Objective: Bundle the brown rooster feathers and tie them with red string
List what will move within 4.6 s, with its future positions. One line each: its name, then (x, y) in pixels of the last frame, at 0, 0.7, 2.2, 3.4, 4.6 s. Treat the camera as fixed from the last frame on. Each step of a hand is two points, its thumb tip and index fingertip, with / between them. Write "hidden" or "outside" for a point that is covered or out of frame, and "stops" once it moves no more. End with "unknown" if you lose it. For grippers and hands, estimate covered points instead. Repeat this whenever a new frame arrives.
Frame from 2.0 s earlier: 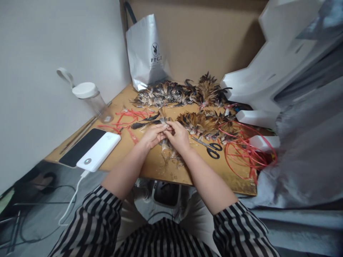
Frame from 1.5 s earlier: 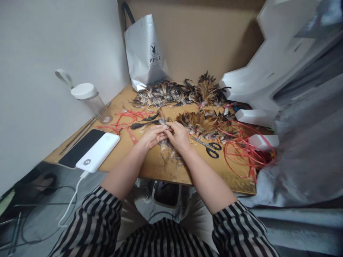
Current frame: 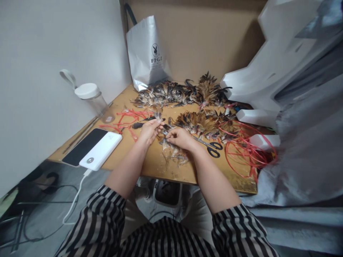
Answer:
small bunch of brown rooster feathers: (159, 115) (161, 116) (169, 120) (167, 118) (166, 120)
left hand: (162, 121)/(162, 121) (164, 123)/(164, 123) (170, 128)/(171, 128) stops
right hand: (168, 139)/(167, 139) (173, 129)/(173, 132) (175, 122)/(174, 125) (173, 124)/(172, 126) (175, 124)/(176, 125)

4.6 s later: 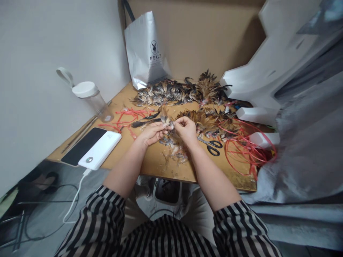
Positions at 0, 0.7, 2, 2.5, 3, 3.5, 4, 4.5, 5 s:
small bunch of brown rooster feathers: (166, 119) (169, 119) (168, 118) (159, 115) (160, 114) (166, 118) (167, 119) (166, 116) (158, 114)
left hand: (167, 126)/(169, 126) (170, 129)/(171, 130) (170, 127)/(170, 129) (163, 121)/(163, 122) (163, 121)/(163, 122) (167, 125)/(167, 126) (167, 126)/(168, 126) (168, 123)/(166, 127) (163, 121)/(163, 121)
right hand: (174, 122)/(176, 124) (171, 126)/(172, 128) (174, 121)/(175, 126) (170, 143)/(172, 144) (173, 127)/(172, 128) (174, 123)/(175, 124) (170, 126)/(171, 124) (168, 127)/(171, 132) (173, 122)/(177, 125)

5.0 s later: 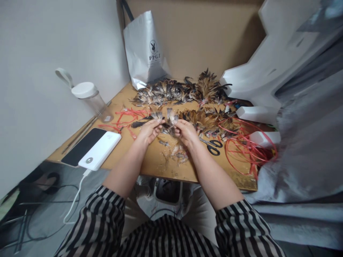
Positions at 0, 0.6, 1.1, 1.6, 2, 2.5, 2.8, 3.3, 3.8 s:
small bunch of brown rooster feathers: (158, 114) (166, 118) (166, 118) (166, 118) (167, 119) (168, 118) (169, 119) (159, 113) (154, 112)
left hand: (163, 121)/(162, 121) (167, 126)/(167, 125) (167, 125)/(167, 126) (168, 126)/(168, 126) (169, 126)/(168, 126) (169, 128)/(170, 127) (170, 129)/(170, 131) (163, 120)/(164, 122) (159, 118)/(159, 120)
right hand: (173, 122)/(176, 125) (169, 125)/(170, 128) (170, 125)/(170, 129) (170, 124)/(172, 127) (168, 125)/(173, 127) (170, 125)/(174, 126) (169, 125)/(173, 126) (171, 125)/(171, 126) (170, 143)/(170, 145)

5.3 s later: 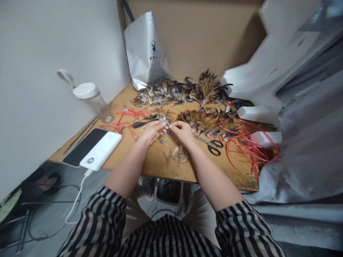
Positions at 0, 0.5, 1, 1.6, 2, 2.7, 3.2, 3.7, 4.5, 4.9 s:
small bunch of brown rooster feathers: (163, 118) (157, 115) (162, 118) (167, 119) (167, 119) (168, 119) (169, 119) (170, 118) (173, 121) (171, 120)
left hand: (167, 124)/(167, 126) (162, 119)/(161, 121) (166, 122)/(166, 125) (171, 127)/(171, 129) (171, 128)/(170, 130) (172, 128)/(171, 130) stops
right hand: (169, 126)/(170, 128) (166, 145)/(165, 147) (172, 124)/(172, 126) (173, 122)/(173, 125) (171, 123)/(173, 125) (172, 123)/(174, 126) stops

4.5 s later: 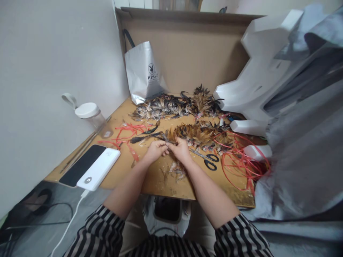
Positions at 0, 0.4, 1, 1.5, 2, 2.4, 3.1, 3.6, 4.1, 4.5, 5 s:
small bunch of brown rooster feathers: (170, 138) (168, 137) (152, 132) (154, 138) (155, 138) (159, 138) (159, 139) (161, 139) stops
left hand: (168, 148)/(170, 149) (168, 147)/(169, 149) (158, 139)/(160, 140) (160, 144)/(161, 145) (160, 144)/(162, 145) (162, 146)/(164, 146) (162, 145)/(163, 149) (163, 146)/(164, 149) (161, 145)/(164, 146) (163, 146)/(164, 149) (165, 148)/(166, 150)
right hand: (167, 144)/(169, 144) (167, 142)/(170, 145) (173, 140)/(172, 140) (173, 144)/(169, 140) (172, 138)/(170, 144) (165, 141)/(166, 149) (172, 138)/(172, 136) (165, 145)/(166, 147) (165, 144)/(167, 145) stops

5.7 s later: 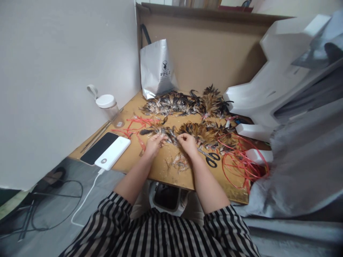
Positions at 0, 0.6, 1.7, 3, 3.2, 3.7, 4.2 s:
small bunch of brown rooster feathers: (160, 131) (162, 131) (169, 134) (169, 133) (169, 133) (170, 134) (167, 133)
left hand: (164, 135)/(165, 136) (166, 136)/(168, 138) (172, 142)/(173, 142) (173, 143)/(172, 146) (173, 143)/(172, 146) (172, 142)/(172, 145) (169, 140)/(172, 140)
right hand: (179, 138)/(178, 139) (177, 138)/(178, 140) (174, 136)/(174, 138) (173, 140)/(174, 141) (172, 140)/(174, 141) (172, 139)/(173, 140) (170, 142)/(170, 140)

